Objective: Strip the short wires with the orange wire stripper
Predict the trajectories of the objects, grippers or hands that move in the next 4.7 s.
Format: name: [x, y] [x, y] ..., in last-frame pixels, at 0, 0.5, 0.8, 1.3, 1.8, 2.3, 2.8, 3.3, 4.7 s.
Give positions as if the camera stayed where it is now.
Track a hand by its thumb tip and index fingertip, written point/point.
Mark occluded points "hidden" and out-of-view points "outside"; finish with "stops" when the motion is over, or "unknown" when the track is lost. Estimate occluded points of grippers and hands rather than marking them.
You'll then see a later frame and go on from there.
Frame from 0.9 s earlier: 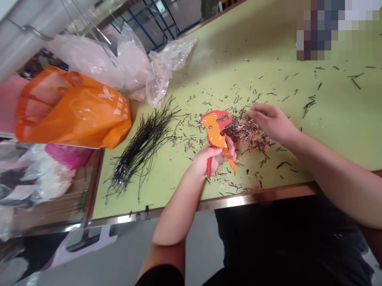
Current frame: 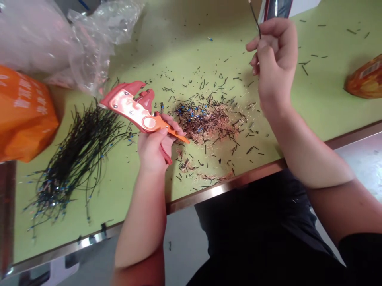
orange and red wire stripper: [138, 113] [146, 111] [171, 118] [177, 120] [173, 121] [171, 124] [169, 124] [155, 122] [179, 124]
short black wire: [255, 19] [244, 29] [213, 95] [197, 123] [192, 131] [189, 144] [188, 145] [187, 128] [200, 103]
left hand: [166, 128]/[169, 120] [162, 123]/[172, 117] [177, 127]/[185, 119] [181, 129]/[192, 126] [172, 131]/[193, 130] [173, 136]/[191, 139] [173, 134]/[191, 143] [151, 126]/[177, 140] [178, 131]/[197, 131]
right hand: [263, 42]/[258, 33] [254, 55]/[251, 51] [221, 96]/[216, 96] [207, 127]/[202, 125] [202, 133]/[197, 132] [197, 143]/[191, 144] [196, 142]/[191, 144] [197, 131]/[196, 129] [205, 103]/[208, 108]

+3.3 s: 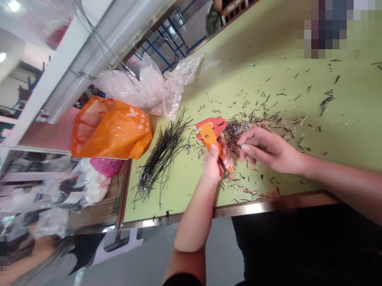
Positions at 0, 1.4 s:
orange and red wire stripper: [211, 139] [228, 140]
short black wire: [236, 145] [246, 123]
left hand: [210, 142]/[224, 153] [228, 146]/[241, 146]
right hand: [245, 147]/[243, 146] [251, 123]/[253, 126]

